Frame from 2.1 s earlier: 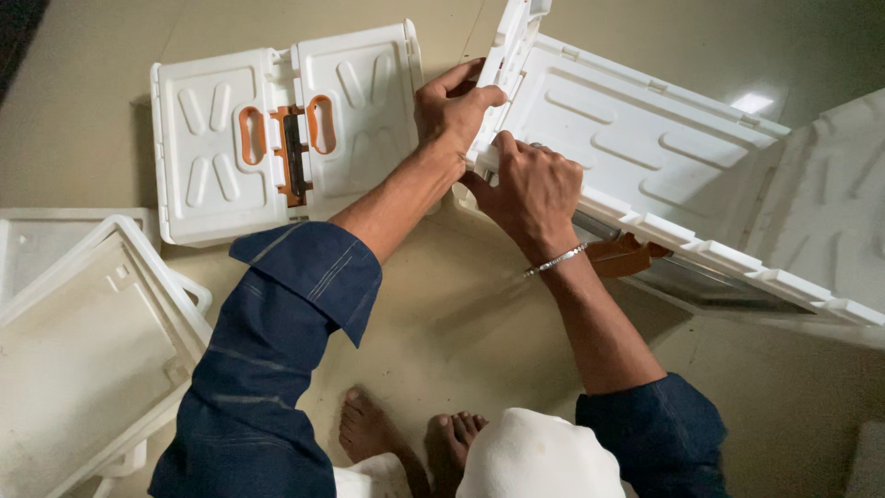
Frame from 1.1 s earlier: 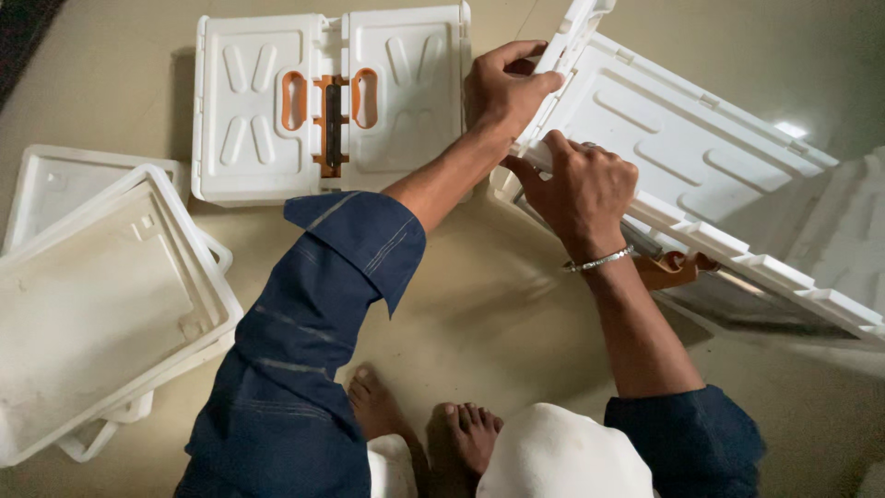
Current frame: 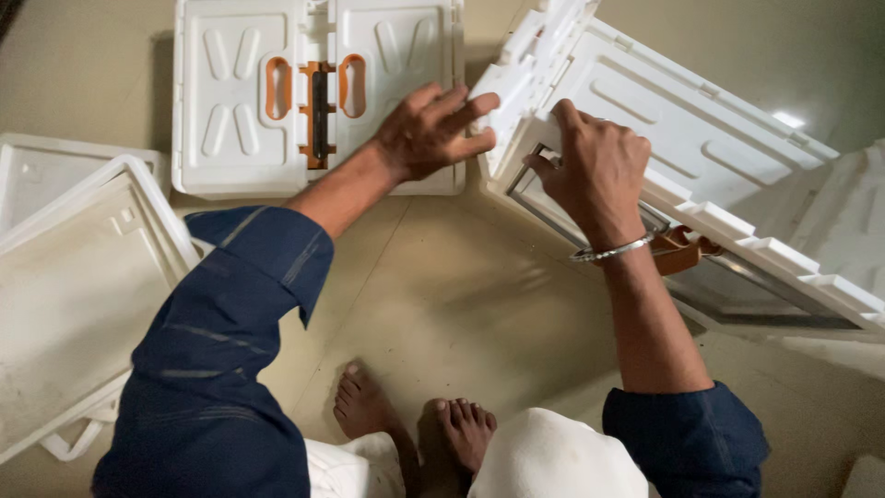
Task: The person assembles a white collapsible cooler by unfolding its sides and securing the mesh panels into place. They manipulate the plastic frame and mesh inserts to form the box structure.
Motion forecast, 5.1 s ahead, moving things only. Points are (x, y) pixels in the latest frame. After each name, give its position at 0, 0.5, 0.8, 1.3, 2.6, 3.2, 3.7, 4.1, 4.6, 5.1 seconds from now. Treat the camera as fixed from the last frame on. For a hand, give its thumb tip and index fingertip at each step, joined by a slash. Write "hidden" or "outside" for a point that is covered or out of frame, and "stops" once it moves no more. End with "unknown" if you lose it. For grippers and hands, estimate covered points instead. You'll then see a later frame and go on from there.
white collapsible box with orange-handled doors: (691, 180) (714, 176) (713, 176) (717, 178) (726, 188) (724, 189) (725, 187) (727, 179) (715, 180) (703, 175)
left hand: (483, 124)/(483, 132) (471, 126)/(456, 145) (468, 134)/(457, 151) (509, 164)/(491, 167) (505, 181)/(546, 59) (512, 166)/(552, 84) (509, 180)/(540, 74) (495, 131)/(517, 111) (486, 149)/(497, 97) (484, 150)/(484, 102)
right hand: (525, 162)/(562, 121) (531, 153)/(568, 113) (531, 153)/(565, 112) (535, 149)/(562, 116) (532, 158)/(557, 135) (495, 156)/(555, 139) (496, 147)/(548, 149) (503, 149)/(556, 142) (514, 173)/(543, 152) (522, 181)/(542, 158)

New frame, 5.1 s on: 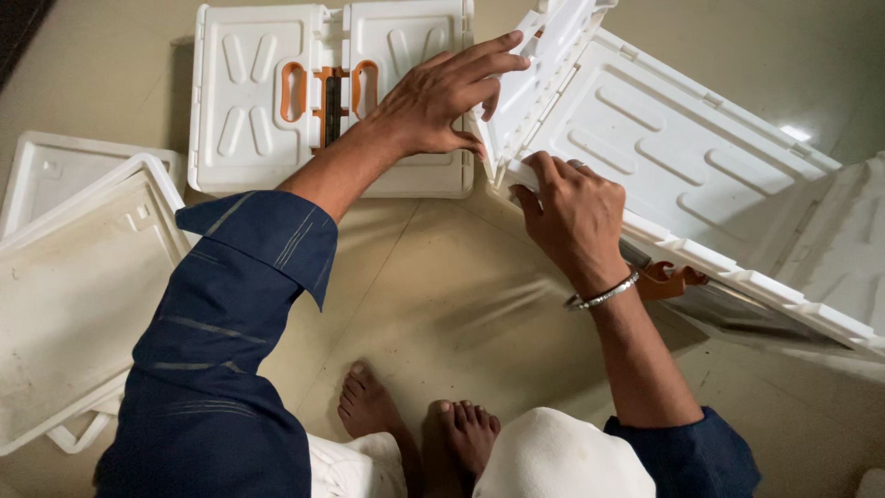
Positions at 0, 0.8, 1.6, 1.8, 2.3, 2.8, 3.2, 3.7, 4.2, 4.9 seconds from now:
white collapsible box with orange-handled doors: (694, 191) (677, 199) (698, 189) (711, 189) (718, 186) (727, 178) (738, 159) (733, 168) stops
left hand: (479, 163)/(479, 116) (471, 143)/(483, 114) (481, 154)/(492, 128) (489, 154)/(497, 140) (484, 153)/(531, 139) (522, 146)/(533, 121) (530, 132)/(535, 84) (514, 139)/(522, 104) (529, 132)/(536, 90) (529, 134)/(540, 100)
right hand: (516, 193)/(535, 171) (504, 209)/(528, 195) (522, 183)/(549, 157) (522, 181)/(548, 161) (564, 246)/(652, 172) (851, 323)/(884, 319) (844, 304)/outside (853, 324)/outside (842, 310)/outside (811, 303)/outside

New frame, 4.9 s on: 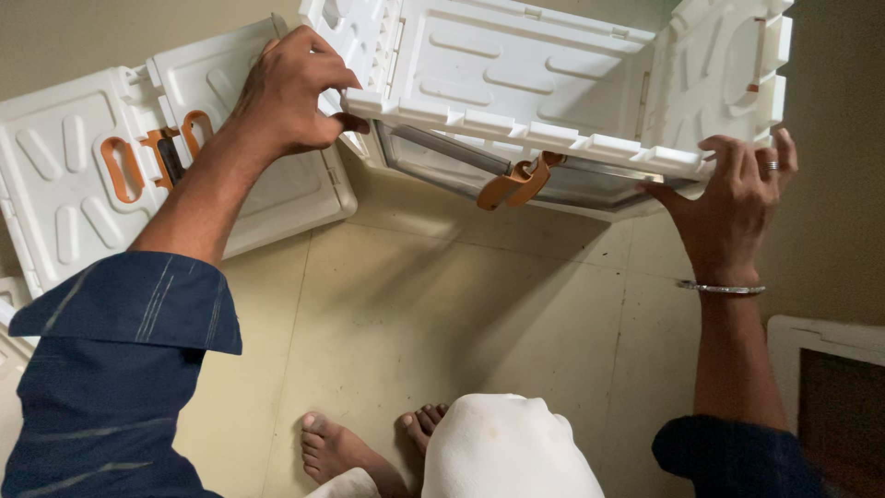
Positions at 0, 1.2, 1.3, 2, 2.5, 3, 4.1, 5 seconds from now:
white collapsible box with orange-handled doors: (542, 104) (535, 103) (535, 102) (548, 86) (549, 74) (547, 73) (539, 71) (548, 61)
left hand: (361, 129)/(355, 94) (371, 137)/(349, 106) (371, 137)/(350, 100) (384, 133)/(382, 43) (700, 196)/(726, 144) (685, 181)/(713, 155) (692, 180)/(686, 164) (708, 204)/(715, 162)
right hand: (647, 194)/(708, 164) (680, 184)/(737, 160) (684, 190)/(743, 164) (686, 172)/(737, 156) (707, 157)/(757, 144) (692, 173)/(764, 124) (679, 191)/(744, 167) (682, 217)/(764, 95)

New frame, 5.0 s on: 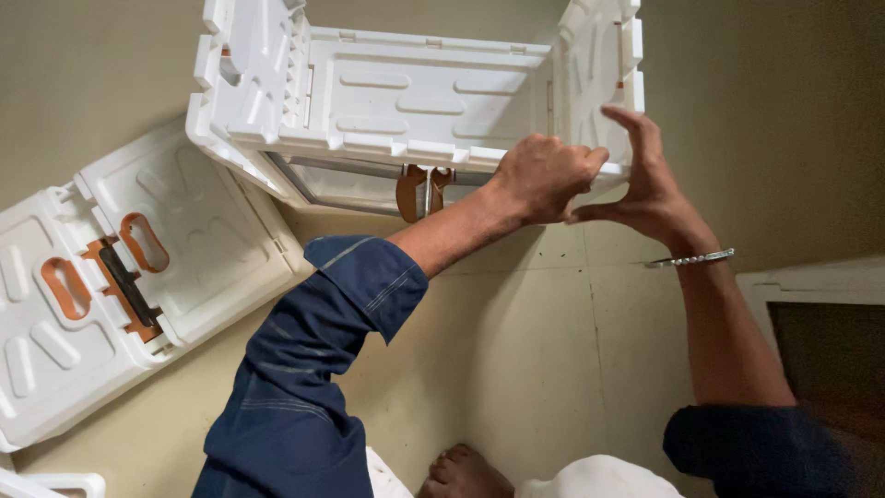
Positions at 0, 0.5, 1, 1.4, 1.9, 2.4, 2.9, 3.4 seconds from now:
white collapsible box with orange-handled doors: (426, 113) (418, 129) (421, 147) (432, 152) (433, 146) (428, 147) stops
left hand: (591, 207)/(584, 171) (502, 114)/(478, 76) unknown
right hand: (574, 223)/(611, 110) (527, 211)/(566, 133) (266, 195)/(260, 115) (290, 174)/(308, 147) (301, 198)/(321, 159) (306, 215)/(327, 174) (315, 226)/(335, 191) (304, 212)/(326, 175)

